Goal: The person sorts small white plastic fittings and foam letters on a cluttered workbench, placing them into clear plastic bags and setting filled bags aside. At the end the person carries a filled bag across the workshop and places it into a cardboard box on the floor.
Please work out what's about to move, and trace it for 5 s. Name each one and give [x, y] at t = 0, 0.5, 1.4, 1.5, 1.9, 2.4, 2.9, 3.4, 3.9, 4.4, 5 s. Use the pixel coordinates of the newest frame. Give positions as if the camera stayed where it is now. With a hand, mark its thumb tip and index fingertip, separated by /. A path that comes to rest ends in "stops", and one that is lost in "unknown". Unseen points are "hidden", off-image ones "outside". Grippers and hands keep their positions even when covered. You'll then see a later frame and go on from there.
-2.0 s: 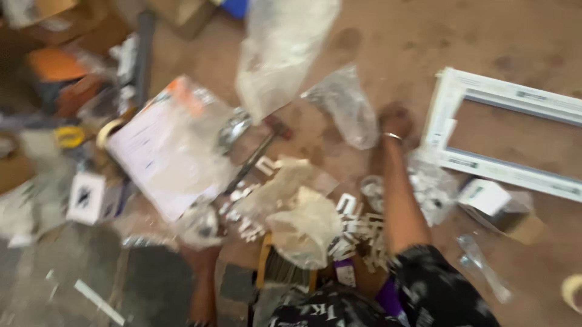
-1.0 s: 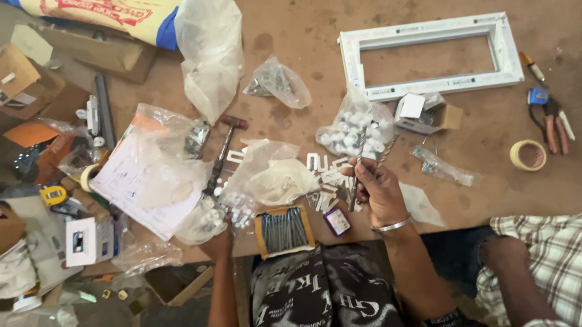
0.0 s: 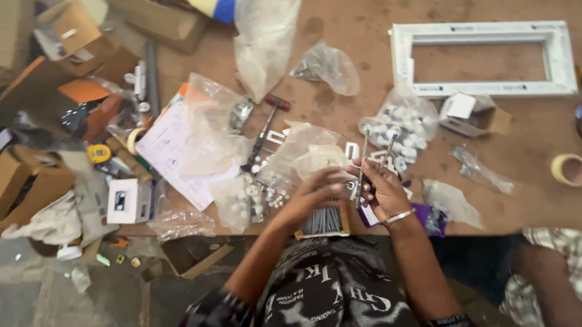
steel twist drill bit: [362, 168] [361, 154] [341, 143] [339, 145] [333, 157] [341, 152] [340, 169] [297, 199] [286, 228] hidden hidden
dark metal drill bit: [387, 154] [377, 144] [411, 73] [417, 61] [473, 1] outside outside hidden hidden hidden hidden
small clear bag of white fittings: [238, 202] [238, 202] [238, 202] [238, 202] [238, 202] [238, 202] [238, 202] [240, 202] [259, 195] [263, 193] [255, 200]
left hand: [336, 189]/[335, 169] [352, 178]/[358, 155] [341, 167]/[341, 151] [338, 169]/[338, 153] [333, 178]/[332, 165] [340, 175]/[343, 162] [336, 196]/[341, 181] [232, 212]/[216, 214] [253, 203]/[254, 203] [251, 201]/[252, 201] [248, 207]/[249, 210]
right hand: [367, 166]/[357, 163] [384, 141]/[364, 138] [411, 73]/[409, 71] [428, 50]/[424, 49] outside [423, 104]/[419, 100] [341, 176]/[336, 175] [297, 188]/[293, 182] [274, 218]/[268, 216] [277, 199]/[282, 183] [265, 214]/[276, 202]

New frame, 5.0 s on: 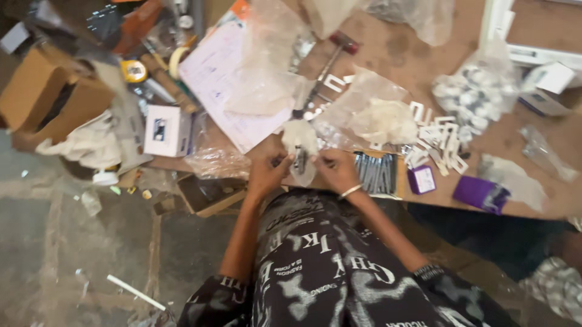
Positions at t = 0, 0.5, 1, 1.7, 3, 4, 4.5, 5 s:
small clear bag of white fittings: [300, 150] [294, 144] [312, 155] [373, 181] [418, 181] [387, 159] [387, 148] [379, 163]
cream translucent plastic bag: [386, 122] [386, 122] [386, 122] [386, 122] [407, 143] [374, 137] [381, 136] [375, 133]
left hand: [293, 157]/[292, 160] [296, 158]/[297, 154] [306, 156]/[301, 144] [372, 170]/[367, 152] [415, 127]/[406, 125] [383, 160]/[381, 152] [381, 158]/[374, 157] [384, 145]/[370, 149]
right hand: [310, 166]/[320, 155] [296, 158]/[300, 142] [335, 137]/[323, 138] [395, 170]/[367, 146] [429, 157]/[406, 157] [406, 142]/[390, 140] [414, 137]/[395, 131] [398, 147]/[391, 151]

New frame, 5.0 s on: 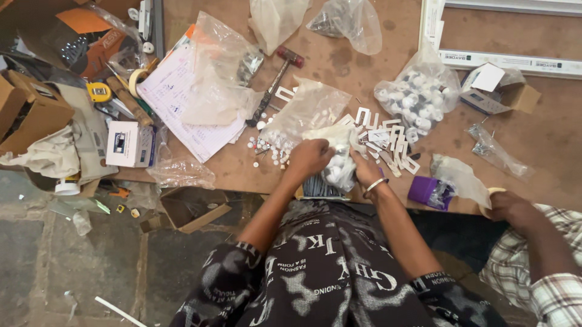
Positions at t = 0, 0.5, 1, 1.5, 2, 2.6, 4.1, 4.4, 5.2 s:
small clear bag of white fittings: [339, 168] [341, 170] [345, 164] [347, 159] [344, 149] [355, 147] hidden hidden hidden
cream translucent plastic bag: [331, 139] [340, 134] [343, 132] [339, 123] [336, 128] [349, 126] [349, 117] [337, 128] [352, 73]
left hand: [334, 149]/[324, 154] [329, 142]/[324, 133] [337, 126]/[334, 118] [336, 126]/[338, 116] [331, 144]/[324, 148] [342, 145]/[335, 156] [327, 83]/[327, 91] [328, 97]/[325, 110] [340, 101]/[336, 99]
right hand: [354, 152]/[350, 157] [351, 154]/[345, 142] [352, 149]/[349, 135] [345, 133]/[348, 131] [355, 142]/[358, 136] [372, 133]/[370, 125] [365, 128]/[363, 146] [349, 152]/[346, 165] [362, 89]/[353, 105]

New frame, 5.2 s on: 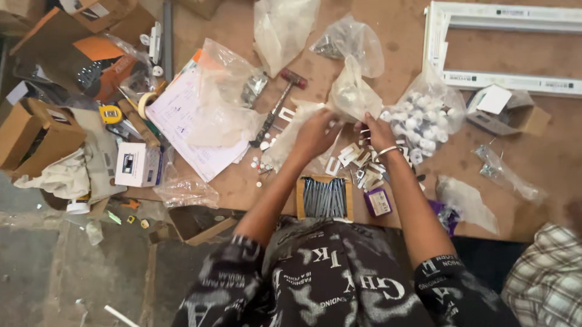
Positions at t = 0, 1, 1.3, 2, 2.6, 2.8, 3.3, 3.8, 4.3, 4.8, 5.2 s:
bunch of white U-shaped plastic pieces: [362, 163] [362, 163] [362, 163] [380, 156] [399, 155] [401, 156] [396, 158] [382, 163] [377, 164] [406, 179] [387, 194]
left hand: [342, 123]/[338, 120] [316, 210]/[300, 181] [308, 214]/[298, 186] [352, 174]/[349, 150] [380, 172]/[381, 153] [382, 170]/[378, 159] [375, 150]/[379, 146] [337, 137]/[352, 147] [339, 154]/[348, 145] [332, 135]/[339, 139] [347, 162]/[342, 144]
right hand: [365, 110]/[357, 125] [350, 193]/[360, 181] [347, 196]/[358, 190] [388, 175]/[407, 168] [376, 175]/[397, 149] [375, 174]/[397, 150] [395, 161]/[401, 153] [370, 181]/[383, 178] [371, 180]/[381, 175] [401, 185]/[393, 180] [377, 200]/[362, 195]

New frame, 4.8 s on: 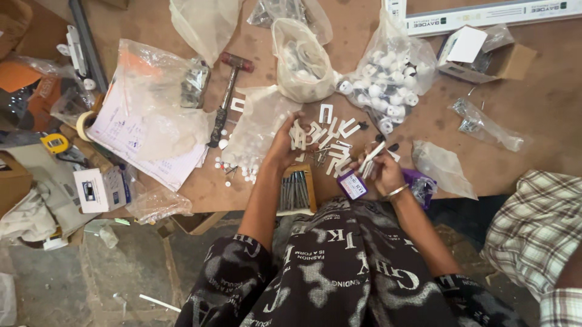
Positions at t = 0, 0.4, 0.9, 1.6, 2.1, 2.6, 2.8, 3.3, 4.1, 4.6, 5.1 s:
bunch of white U-shaped plastic pieces: [370, 161] [352, 177] [370, 181] [352, 160] [384, 152] [342, 131] [329, 110] [378, 144] [405, 164] [392, 167] [355, 158]
left hand: [295, 116]/[303, 119] [318, 140]/[309, 121] [315, 132]/[304, 120] [289, 138]/[296, 134] [317, 149]/[309, 148] [309, 131]/[311, 135] [305, 135]/[307, 129] [335, 140]/[330, 132] [358, 129]/[338, 127] [346, 134]/[337, 126] [350, 149]/[344, 141]
right hand: [377, 156]/[367, 151] [355, 174]/[339, 171] [373, 171]/[359, 167] [349, 173]/[346, 161] [373, 147]/[378, 142] [331, 125]/[339, 122] [318, 105]/[335, 100] [378, 120]/[368, 114] [406, 151]/[409, 145] [399, 147]/[389, 151] [370, 138]/[353, 140]

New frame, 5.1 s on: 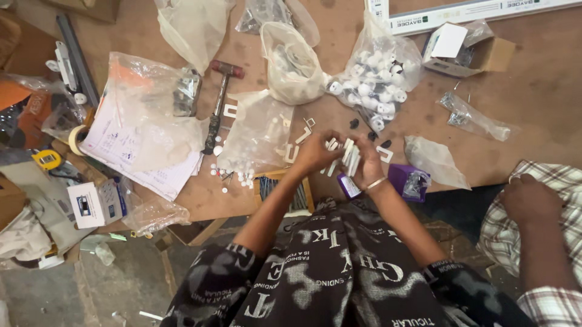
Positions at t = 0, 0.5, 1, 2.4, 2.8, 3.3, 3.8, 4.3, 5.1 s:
bunch of white U-shaped plastic pieces: [349, 157] [338, 169] [340, 182] [363, 201] [357, 188] [294, 198] [244, 203] [252, 200] [255, 188]
small translucent plastic pouch: [436, 162] [436, 162] [436, 162] [347, 130] [238, 176] [227, 198] [217, 194] [228, 197] [238, 186]
left hand: [344, 149]/[338, 140] [336, 153]/[338, 159] [351, 172]/[346, 163] [334, 138]/[336, 118] [220, 180]/[215, 176] [215, 205]/[208, 202] [218, 203]/[218, 200] [236, 215]/[235, 206] [240, 199]/[247, 197]
right hand: [363, 136]/[347, 140] [343, 147]/[330, 157] [339, 159]/[324, 164] [350, 213]/[348, 205] [346, 194]/[344, 194] [288, 176]/[282, 191] [231, 189]/[232, 199] [246, 184]/[245, 197] [258, 184]/[257, 186]

